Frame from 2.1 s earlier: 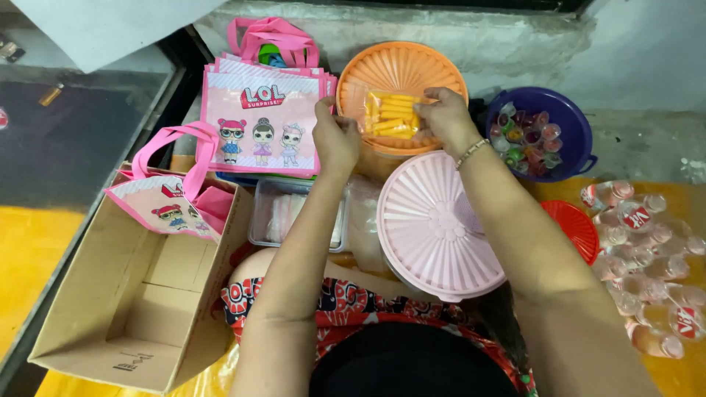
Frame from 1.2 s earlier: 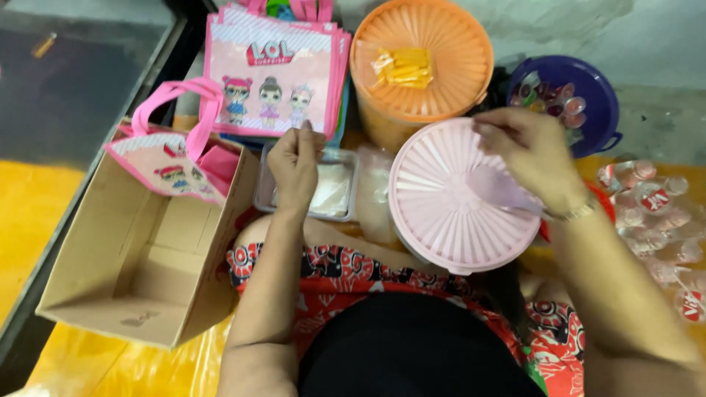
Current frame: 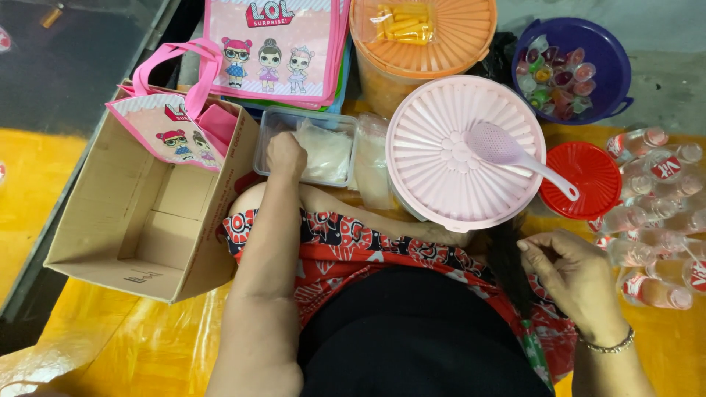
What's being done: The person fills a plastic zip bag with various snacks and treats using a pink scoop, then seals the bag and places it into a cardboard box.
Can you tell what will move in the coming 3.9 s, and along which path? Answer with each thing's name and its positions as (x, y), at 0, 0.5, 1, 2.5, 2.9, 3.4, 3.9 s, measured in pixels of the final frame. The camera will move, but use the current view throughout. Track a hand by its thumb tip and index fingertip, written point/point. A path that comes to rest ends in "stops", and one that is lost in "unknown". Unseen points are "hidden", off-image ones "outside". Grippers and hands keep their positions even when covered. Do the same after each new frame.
clear zip bag: (318, 146) (312, 130) (381, 160) (442, 206) (447, 219) (442, 221) (440, 228)
left hand: (291, 152)/(295, 150) (294, 126)/(294, 126) (330, 143)/(330, 147) (315, 147)/(287, 123) (436, 236)/(448, 215) (385, 168)/(427, 180) (414, 199)/(405, 197)
right hand: (522, 247)/(524, 250) (525, 256)/(526, 251) (512, 259)/(503, 237) (464, 199)/(475, 222) (459, 184)/(443, 199) (450, 220)/(450, 210) (466, 211)/(463, 240)

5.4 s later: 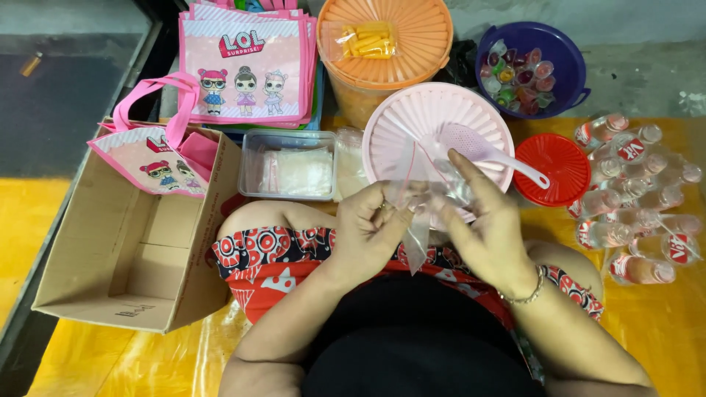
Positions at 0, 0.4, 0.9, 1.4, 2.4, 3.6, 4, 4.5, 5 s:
clear zip bag: (430, 193) (470, 164) (451, 191) (406, 171) (405, 188) (419, 199) (410, 189) (399, 206) (401, 221)
clear zip bag: (415, 226) (344, 181) (377, 234) (432, 246) stops
left hand: (420, 202)/(420, 204) (323, 170)/(325, 171) (371, 208)/(404, 194) (393, 204)/(403, 202) (366, 188)/(377, 189) (368, 186)/(383, 194) (387, 204)/(384, 207) (419, 263)/(393, 165) (411, 241)/(400, 181)
right hand: (437, 201)/(451, 150) (513, 164)/(524, 140) (506, 151)/(504, 136) (465, 163)/(478, 131) (448, 180)/(464, 152) (463, 184)/(475, 142) (473, 183)/(493, 134) (427, 214)/(436, 149) (508, 174)/(501, 162)

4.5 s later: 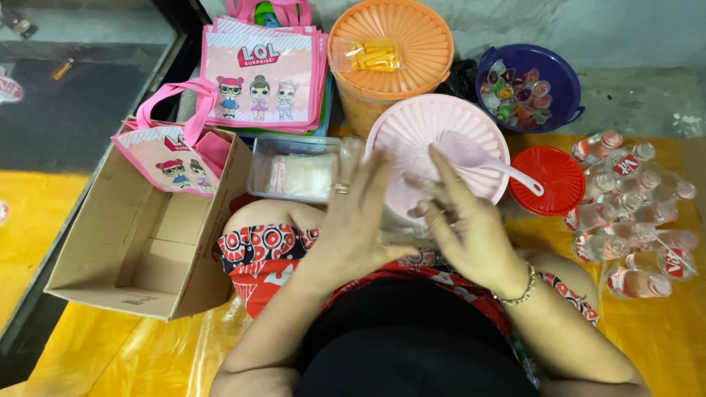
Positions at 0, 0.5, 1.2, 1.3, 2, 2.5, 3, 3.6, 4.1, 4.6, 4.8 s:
pink plastic scoop: (483, 159) (477, 156) (477, 157) (488, 145) (564, 97) (542, 109) (511, 117) (524, 115) (530, 109) (540, 102) (524, 103)
clear zip bag: (399, 198) (401, 215) (373, 158) (377, 149) (393, 126) (413, 117) (421, 120) (431, 117) (440, 118) (445, 126) (442, 129)
left hand: (416, 256)/(395, 159) (409, 234)/(402, 177) (381, 149)/(367, 121) (385, 137)/(370, 109) (411, 126)/(392, 93) (429, 122)/(416, 89) (437, 125)/(428, 96) (445, 126)/(434, 96) (456, 127)/(446, 98) (462, 136)/(449, 102) (460, 137)/(447, 104)
right hand: (425, 207)/(435, 145) (501, 171)/(494, 160) (488, 172)/(495, 157) (501, 164)/(511, 148) (580, 112)/(579, 109) (554, 115)/(552, 117) (530, 123)/(522, 127) (537, 120)/(537, 129) (545, 106)/(549, 122) (549, 108)/(547, 101) (537, 107)/(529, 102)

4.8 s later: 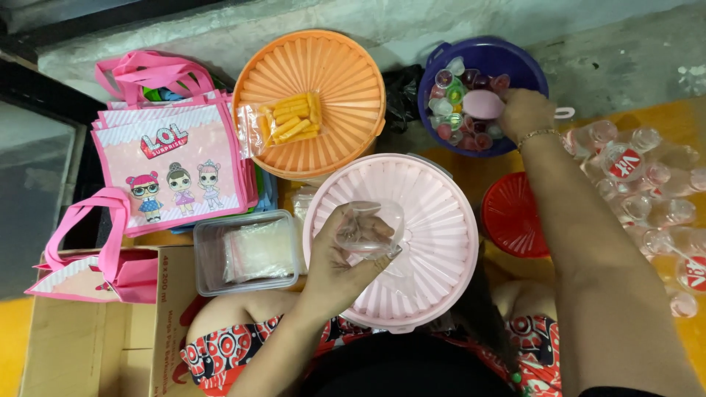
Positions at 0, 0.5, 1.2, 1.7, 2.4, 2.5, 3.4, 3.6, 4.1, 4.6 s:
pink plastic scoop: (493, 105) (491, 111) (515, 86) (489, 104) (496, 97) (501, 95) (438, 210) (424, 233) (553, 105) (535, 100)
clear zip bag: (375, 243) (372, 242) (377, 247) (376, 244) (381, 240) (384, 238) (389, 256) (383, 265) (350, 300) (348, 295)
orange jelly cup: hidden hidden (457, 108) (456, 109) (478, 95) (483, 91) (386, 256) hidden hidden hidden
left hand: (398, 252)/(376, 204) (393, 251)/(372, 204) (396, 254)/(377, 209) (394, 249)/(377, 205) (399, 247)/(382, 204) (402, 247)/(388, 210) (412, 268)/(383, 246) (404, 278)/(380, 256) (372, 303)/(351, 270) (368, 300)/(348, 266)
right hand: (508, 108)/(499, 100) (506, 117)/(507, 113) (525, 100)/(530, 96) (502, 104)/(498, 100) (509, 98)/(509, 92) (519, 97)/(510, 99) (470, 201)/(452, 189) (454, 231)/(438, 216) (573, 138)/(571, 146) (528, 122)/(533, 128)

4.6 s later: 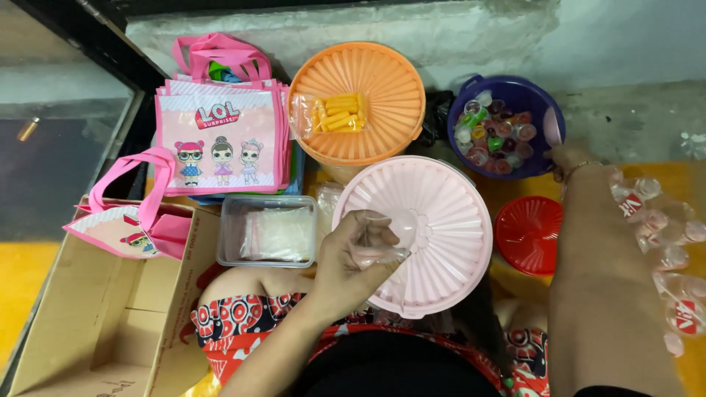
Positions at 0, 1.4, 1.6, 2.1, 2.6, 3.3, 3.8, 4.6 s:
pink plastic scoop: (554, 135) (536, 218) (528, 225) (499, 258) (466, 229) (461, 213) (450, 229) (480, 235)
purple bowl of jelly cups: (505, 127) (427, 233) (426, 233) (421, 249) stops
clear zip bag: (386, 249) (296, 328) (306, 327) (309, 331) (287, 300) (299, 299) (315, 299) (379, 308)
orange jelly cup: hidden (280, 331) (291, 334) (305, 331) (318, 327) (326, 324) (328, 325) hidden
dark purple jelly cup: hidden hidden hidden hidden hidden hidden (437, 248) (454, 249)
left hand: (403, 256)/(390, 225) (314, 335)/(297, 302) (324, 341)/(309, 297) (328, 346)/(312, 298) (292, 282)/(287, 255) (300, 296)/(308, 250) (327, 301)/(326, 256) (408, 333)/(395, 269)
right hand: (544, 153)/(548, 159) (502, 246)/(517, 261) (499, 247)/(501, 257) (491, 284)/(510, 212) (476, 225)/(483, 219) (471, 208)/(473, 201) (458, 218)/(453, 213) (487, 231)/(473, 224)

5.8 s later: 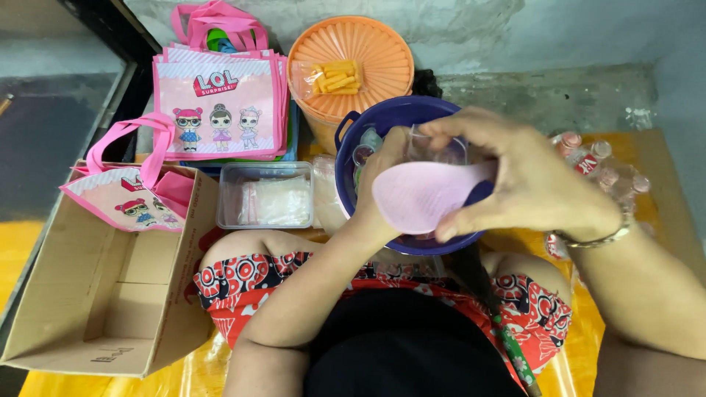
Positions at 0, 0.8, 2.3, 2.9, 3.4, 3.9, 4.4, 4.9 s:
pink plastic scoop: (447, 187) (522, 140) (493, 159) (470, 157) (497, 155) (469, 202) (473, 210) (523, 162)
clear zip bag: (434, 152) (438, 166) (419, 176) (411, 175) (397, 158) (417, 165) (444, 163) (426, 180)
orange jelly cup: hidden (399, 195) (375, 202) (385, 210) (374, 201) (378, 199) (390, 197) (385, 208)
dark purple jelly cup: hidden (431, 200) (409, 220) (412, 221) (402, 211) (408, 205) (429, 203) hidden
left hand: (444, 170)/(417, 155) (411, 222)/(422, 184) (404, 199)/(420, 183) (418, 231)/(412, 203) (403, 215)/(387, 187) (412, 232)/(402, 179) (417, 220)/(408, 171) (409, 213)/(410, 201)
right hand: (442, 236)/(420, 137) (481, 148)/(476, 135) (466, 149)/(476, 151) (443, 142)/(447, 140) (455, 175)/(464, 120) (419, 206)/(419, 183) (441, 223)/(439, 186) (474, 203)/(474, 145)

